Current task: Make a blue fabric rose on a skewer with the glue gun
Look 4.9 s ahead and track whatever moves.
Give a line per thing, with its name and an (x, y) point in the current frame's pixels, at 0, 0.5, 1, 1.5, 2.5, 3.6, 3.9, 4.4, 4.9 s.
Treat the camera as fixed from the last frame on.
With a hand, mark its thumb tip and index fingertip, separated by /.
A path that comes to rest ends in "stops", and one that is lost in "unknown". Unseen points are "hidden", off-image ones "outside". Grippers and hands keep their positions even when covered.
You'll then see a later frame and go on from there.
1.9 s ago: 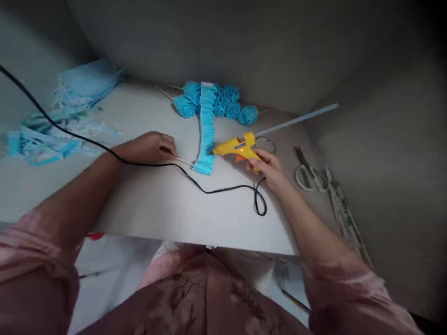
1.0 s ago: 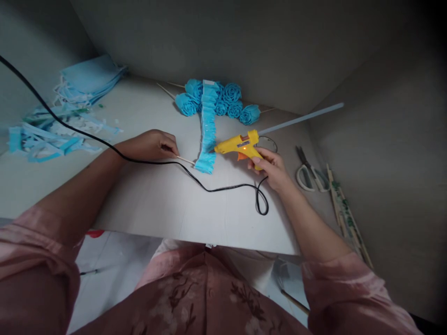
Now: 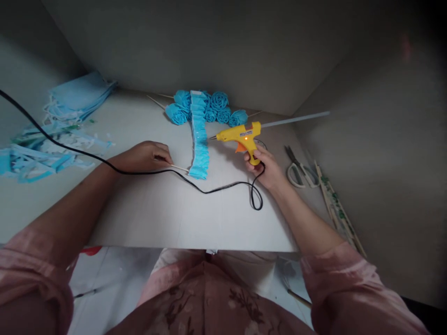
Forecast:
yellow corded hot glue gun: (244, 135) (265, 126) (236, 143) (231, 151) (230, 156) (234, 148) (227, 155) (232, 147) (235, 144)
right hand: (250, 151)/(247, 152) (267, 139)/(264, 149) (244, 157)/(241, 151) (241, 161)/(238, 157) (237, 163)/(235, 160) (243, 158)/(241, 156) (236, 162)/(233, 160) (240, 158)/(240, 155) (243, 155)/(242, 155)

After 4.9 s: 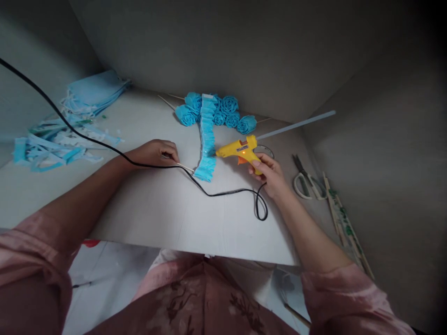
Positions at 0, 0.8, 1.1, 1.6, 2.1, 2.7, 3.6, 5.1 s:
yellow corded hot glue gun: (242, 149) (237, 151) (239, 151) (234, 156) (238, 152) (237, 152) (238, 148) (232, 146)
right hand: (249, 161)/(248, 160) (244, 165)/(242, 161) (247, 162)/(244, 158) (244, 166)/(240, 162) (247, 164)/(244, 160) (246, 163)/(243, 159) (245, 160)/(242, 156) (242, 158)/(238, 151)

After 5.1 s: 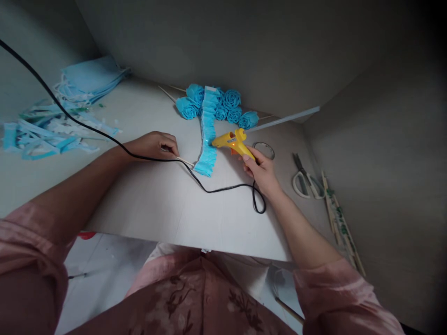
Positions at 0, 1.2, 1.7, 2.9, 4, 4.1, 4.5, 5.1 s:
right hand: (243, 154)/(239, 147) (244, 150)/(240, 146) (247, 150)/(241, 156) (254, 144)/(248, 157) (251, 148)/(244, 156) (250, 148)/(243, 156) (253, 146)/(248, 156) (255, 145)/(250, 155)

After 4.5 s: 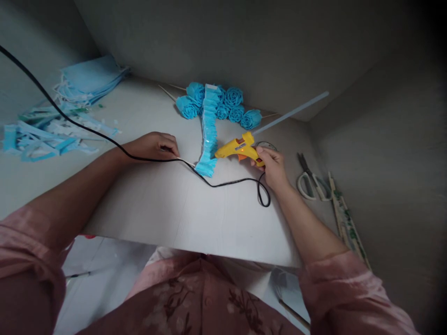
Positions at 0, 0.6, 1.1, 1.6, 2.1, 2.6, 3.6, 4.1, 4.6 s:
yellow corded hot glue gun: (241, 146) (242, 145) (245, 143) (239, 145) (242, 144) (245, 141) (251, 139) (262, 133) (242, 145)
right hand: (255, 146)/(251, 156) (257, 145)/(252, 155) (260, 142)/(254, 154) (254, 144)/(249, 154) (257, 143)/(252, 154) (260, 140)/(255, 153) (271, 135)/(258, 151) (277, 133)/(267, 151) (259, 141)/(253, 157)

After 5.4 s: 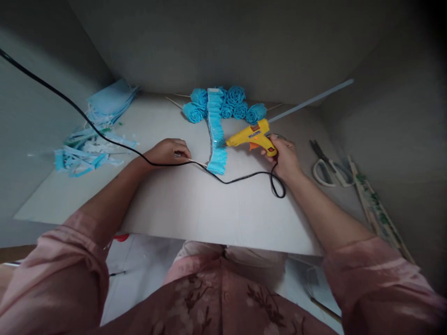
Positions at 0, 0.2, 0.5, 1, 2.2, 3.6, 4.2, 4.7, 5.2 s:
yellow corded hot glue gun: (255, 136) (253, 137) (248, 143) (252, 144) (245, 142) (248, 143) (252, 140) (244, 147) (249, 144)
right hand: (268, 130)/(266, 144) (266, 131)/(265, 146) (262, 135)/(261, 150) (266, 135)/(265, 150) (260, 137)/(259, 151) (260, 136)/(259, 149) (265, 135)/(264, 149) (258, 138)/(260, 155) (262, 136)/(261, 150)

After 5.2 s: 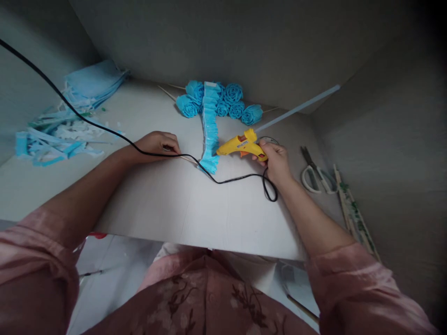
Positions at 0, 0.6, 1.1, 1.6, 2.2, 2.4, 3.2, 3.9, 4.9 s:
yellow corded hot glue gun: (244, 144) (246, 142) (243, 145) (246, 143) (256, 133) (247, 131) (248, 138) (243, 136) (237, 144)
left hand: (184, 156)/(177, 159) (184, 157)/(177, 159) (185, 157)/(177, 159) (185, 157)/(177, 158) (184, 144)/(178, 149) (180, 172)/(186, 175) (180, 169)/(186, 174) (185, 157)/(181, 158) (184, 158)/(182, 158)
right hand: (258, 138)/(255, 152) (259, 136)/(258, 151) (256, 139)/(254, 154) (260, 138)/(258, 153) (270, 131)/(264, 147) (265, 135)/(259, 149) (264, 136)/(261, 149) (255, 146)/(251, 145) (248, 150)/(244, 149)

